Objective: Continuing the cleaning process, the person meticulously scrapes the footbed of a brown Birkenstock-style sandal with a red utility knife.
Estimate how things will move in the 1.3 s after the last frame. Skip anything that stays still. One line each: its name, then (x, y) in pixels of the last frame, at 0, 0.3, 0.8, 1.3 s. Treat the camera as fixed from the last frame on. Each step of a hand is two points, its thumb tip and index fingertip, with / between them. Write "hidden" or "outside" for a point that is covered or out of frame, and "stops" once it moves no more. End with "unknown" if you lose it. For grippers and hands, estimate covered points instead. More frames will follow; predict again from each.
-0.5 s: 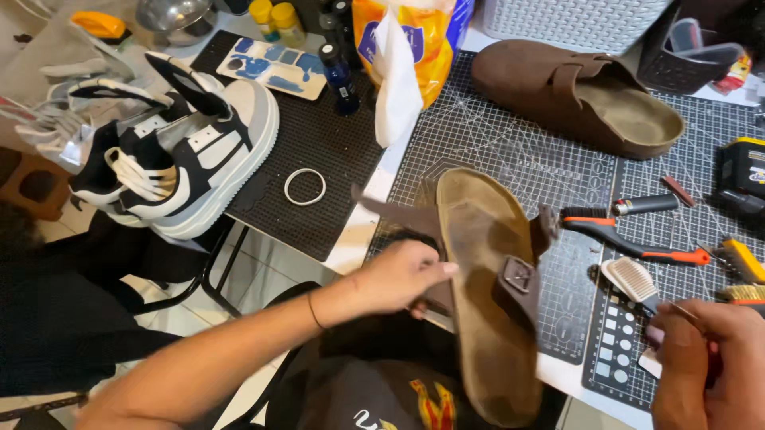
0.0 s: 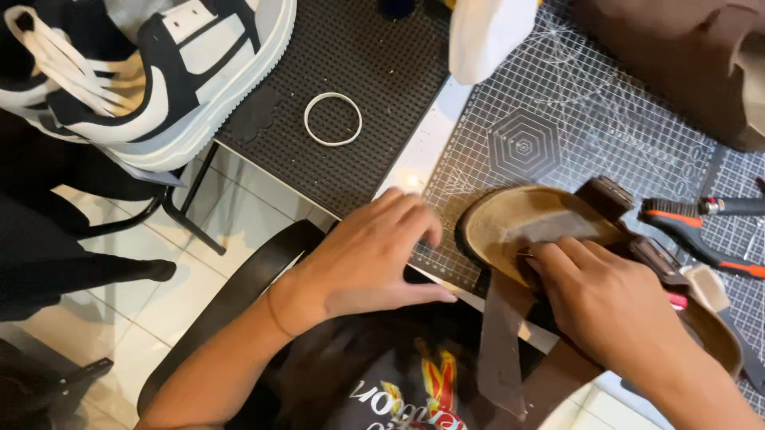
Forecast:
brown two-strap buckle sandal: (588, 245) (566, 207) (554, 205) (552, 206)
red utility knife: (672, 300) (651, 273) (642, 268) (637, 263)
left hand: (454, 302)/(430, 248) (491, 271)/(513, 164) (476, 265)/(502, 164) (478, 264)/(502, 162)
right hand: (552, 272)/(555, 277) (533, 237)/(536, 250) (525, 246)/(532, 268) (520, 246)/(527, 257)

